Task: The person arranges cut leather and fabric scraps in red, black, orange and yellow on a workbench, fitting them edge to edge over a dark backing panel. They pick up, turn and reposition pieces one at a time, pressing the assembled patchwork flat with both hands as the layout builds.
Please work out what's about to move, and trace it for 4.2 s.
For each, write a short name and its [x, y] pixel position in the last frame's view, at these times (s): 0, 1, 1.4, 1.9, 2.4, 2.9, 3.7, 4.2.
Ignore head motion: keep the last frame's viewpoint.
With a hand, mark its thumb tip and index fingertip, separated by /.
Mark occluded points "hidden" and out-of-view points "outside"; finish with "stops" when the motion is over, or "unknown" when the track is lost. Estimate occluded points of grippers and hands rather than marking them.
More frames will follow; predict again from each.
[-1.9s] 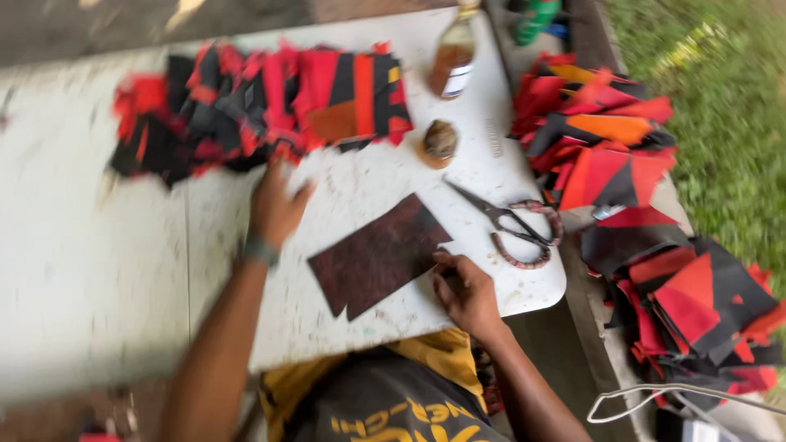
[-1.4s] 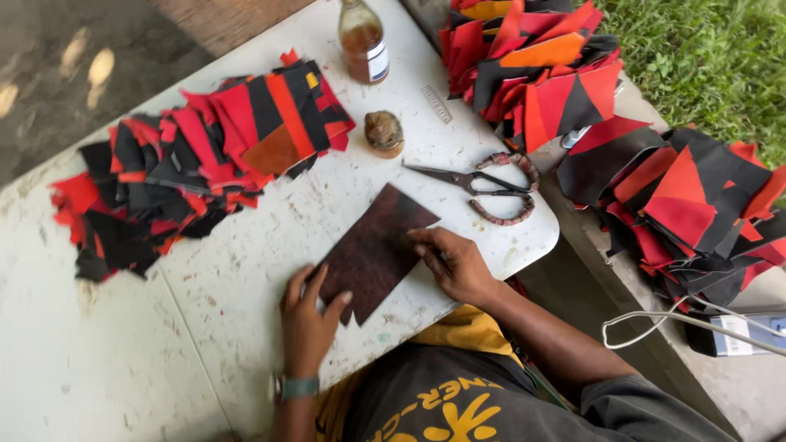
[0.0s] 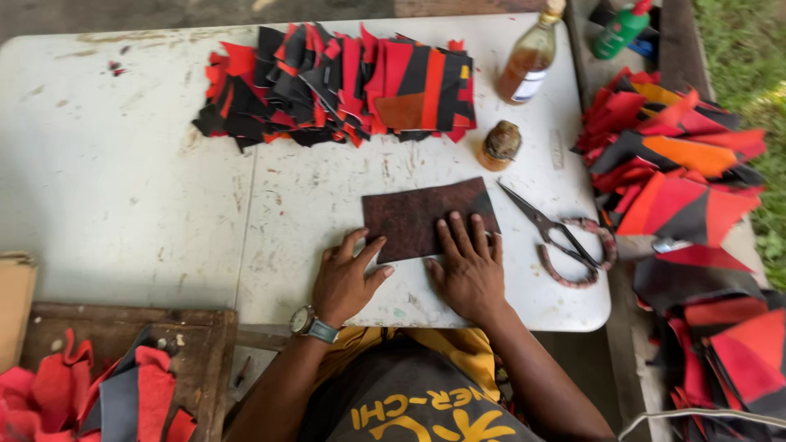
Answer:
dark brown notched backing panel: [430, 220] [419, 219] [419, 219] [419, 219] [413, 234] [426, 229] [410, 238] [401, 235]
striped red, black, orange and brown patchwork piece: [415, 88] [415, 88] [418, 107] [400, 92] [348, 221] [369, 238] [373, 235] [375, 235]
left hand: [391, 271]/[382, 239] [423, 115]/[381, 68] [410, 112]/[379, 78] [370, 93]/[366, 87] [324, 224]/[322, 223] [351, 226]/[353, 229] [356, 234]/[358, 233] [353, 236]/[351, 237]
right hand: [429, 261]/[443, 220] [435, 268]/[448, 236] [426, 267]/[441, 236] [428, 266]/[441, 232] [431, 263]/[452, 196] [478, 241]/[482, 220] [444, 228]/[440, 201] [466, 235]/[484, 206]

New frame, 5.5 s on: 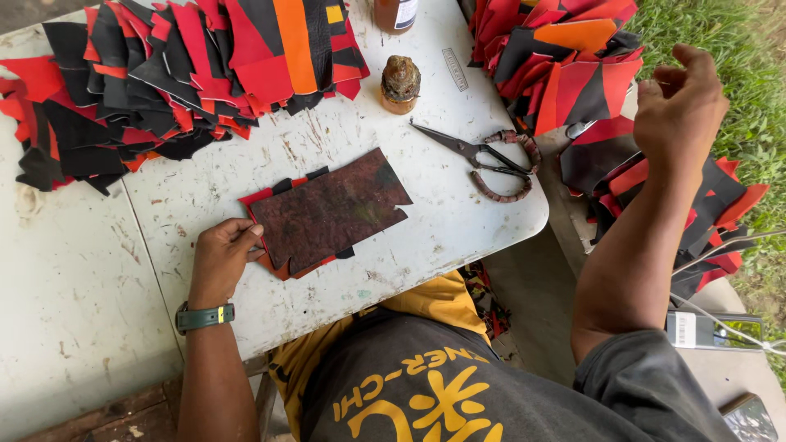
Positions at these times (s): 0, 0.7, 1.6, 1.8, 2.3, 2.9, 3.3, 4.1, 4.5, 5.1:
red-orange patchwork piece with black triangle: [587, 93] [588, 96] [460, 94] [454, 104] [445, 86] stops
red patchwork piece with black side strip: hidden hidden [578, 97] [578, 97] [578, 97] [578, 97] [578, 97] [578, 105] [423, 149] [360, 193]
scissors with wrapped handles: [481, 156] [481, 156] [456, 171] [458, 181] [460, 188] stops
left hand: [259, 225]/[262, 226] [261, 225]/[263, 226] [472, 240]/[482, 199] [461, 242]/[469, 206] [389, 237]/[384, 213] [303, 229]/[295, 222] [304, 229]/[298, 222] [308, 228]/[301, 221] [306, 225]/[304, 219] [283, 218]/[272, 210]
right hand: [653, 88]/[676, 53] [605, 111]/[628, 80] [461, 132]/[490, 86] [452, 151]/[475, 105] [448, 134]/[457, 102] [452, 148]/[457, 132] [559, 118]/[570, 81] [594, 92]/[613, 66] [439, 140]/[435, 122] [399, 236]/[390, 176]

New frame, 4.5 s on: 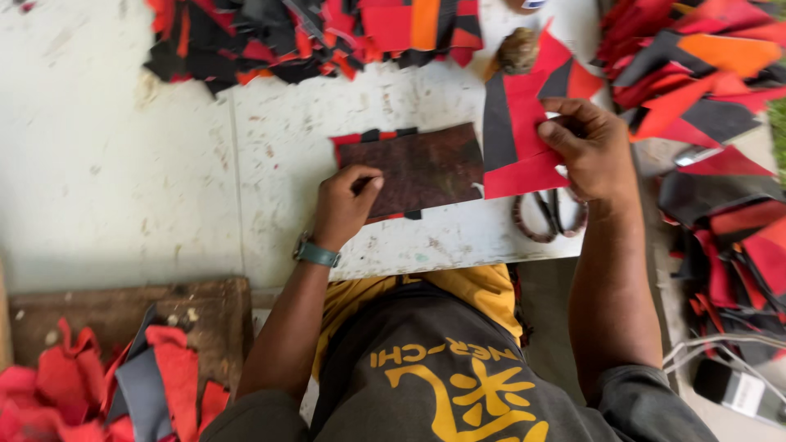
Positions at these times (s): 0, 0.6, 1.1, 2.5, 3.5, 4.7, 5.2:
dark brown notched backing panel: [411, 172] [411, 172] [410, 174] [260, 163] stops
red patchwork piece with black side strip: [526, 133] [452, 161] [448, 151] [473, 155] stops
small crusted amber glue jar: [513, 54] [513, 54] [513, 54] [513, 54] [515, 58] [477, 50] [477, 50]
left hand: [381, 180]/[380, 174] [363, 167]/[355, 156] [367, 182]/[345, 148] [269, 137]/[258, 122] [535, 78]/[521, 8] [376, 201]/[370, 187] [297, 170]/[290, 163]
right hand: [540, 131]/[540, 112] [468, 216]/[478, 154] [466, 195]/[465, 179] [661, 145]/[680, 126] [532, 208]/[550, 173] [566, 139]/[602, 103] [569, 131]/[591, 104]

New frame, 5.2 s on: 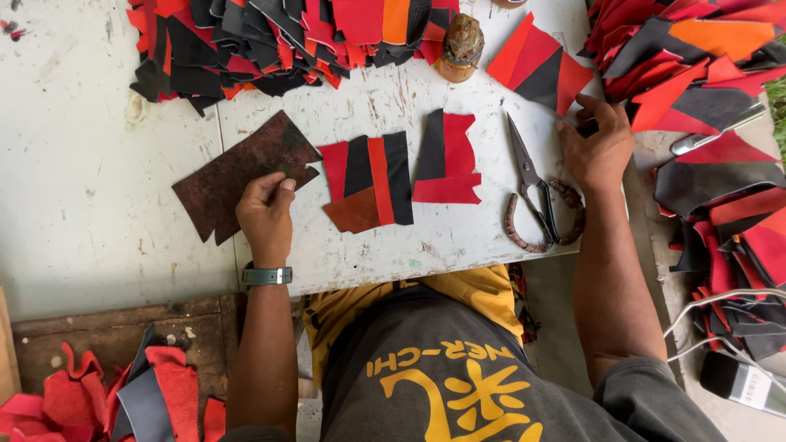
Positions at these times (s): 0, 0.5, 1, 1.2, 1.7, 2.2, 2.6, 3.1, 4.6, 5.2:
striped red, black, orange and brown patchwork piece: [368, 182] [368, 182] [368, 182] [368, 182] [368, 182] [368, 182] [368, 182] [368, 182] [362, 205] [355, 212]
red-orange patchwork piece with black triangle: [538, 69] [538, 69] [527, 75] [528, 74] [528, 74] [528, 74] [528, 74] [528, 74] [443, 189] [437, 193]
patchwork piece with pointed orange band, red and black: [682, 103] [682, 103] [682, 103] [682, 103] [659, 122] [627, 130] [681, 80] [584, 137] [586, 149] [586, 149]
left hand: [289, 180]/[282, 173] [417, 207]/[411, 188] [441, 213]/[438, 192] [439, 197]/[431, 174] [479, 182]/[477, 163] [383, 164]/[376, 150] [245, 146]/[236, 139] [291, 172]/[280, 159] [375, 229]/[358, 190] [262, 185]/[217, 154]
right hand: [560, 124]/[581, 96] [568, 124]/[581, 104] [530, 132]/[530, 125] [610, 145]/[620, 130] [670, 141]/[707, 112] [637, 153]/[673, 126] [706, 121]/[721, 89] [571, 153]/[598, 110] [460, 184]/[475, 154] [465, 205]/[485, 139]

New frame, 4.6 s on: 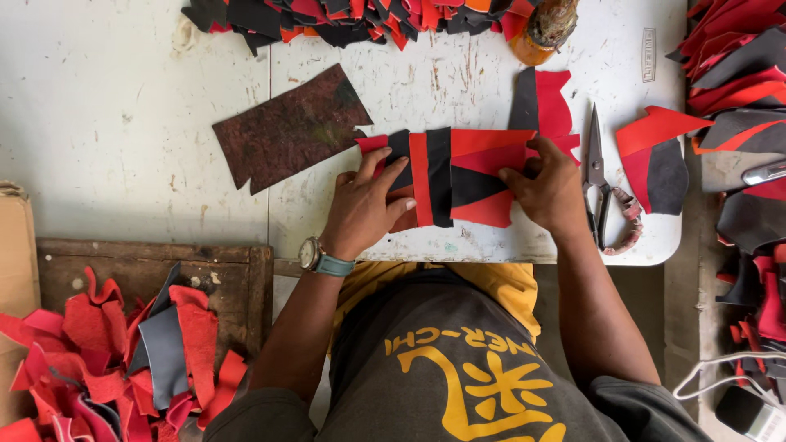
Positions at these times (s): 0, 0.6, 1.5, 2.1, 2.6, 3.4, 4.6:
dark brown notched backing panel: [292, 128] [300, 128] [439, 181] [441, 180] [391, 131] [272, 150] [272, 150]
left hand: [411, 205]/[400, 162] [299, 140]/[258, 99] [438, 161]/[435, 141] [437, 158]/[433, 139] [368, 104]/[367, 91] [394, 237]/[401, 161] [374, 193]/[371, 117]
right hand: [507, 173]/[529, 145] [510, 196]/[547, 130] [535, 188]/[552, 143] [533, 188]/[547, 146] [562, 167]/[561, 155] [532, 161]/[537, 127] [486, 217]/[492, 177]

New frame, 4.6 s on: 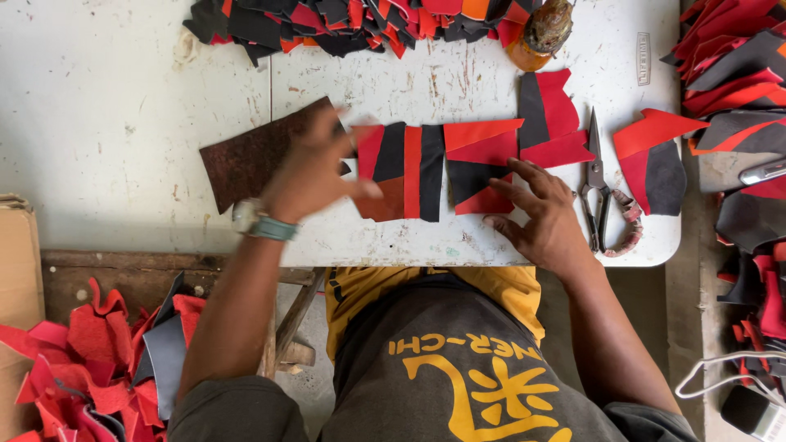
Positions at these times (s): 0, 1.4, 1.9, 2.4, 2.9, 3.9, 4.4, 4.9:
dark brown notched backing panel: [273, 156] [435, 175] [438, 171] [281, 161] [261, 163] [441, 175] stops
red patchwork piece with black side strip: [551, 119] [551, 119] [551, 119] [551, 119] [551, 119] [585, 98] stops
left hand: [374, 199]/[370, 124] [449, 149]/[447, 134] [449, 146]/[446, 131] [278, 134]/[278, 116] [244, 135]/[243, 117] [395, 109]/[395, 91] [364, 190]/[358, 146] [369, 188]/[356, 142]
right hand: [486, 220]/[491, 181] [539, 174]/[546, 135] [537, 172]/[543, 134] [468, 230]/[474, 125] [484, 204]/[496, 117] [553, 151]/[585, 96] [502, 228]/[521, 182] [487, 220]/[523, 176]

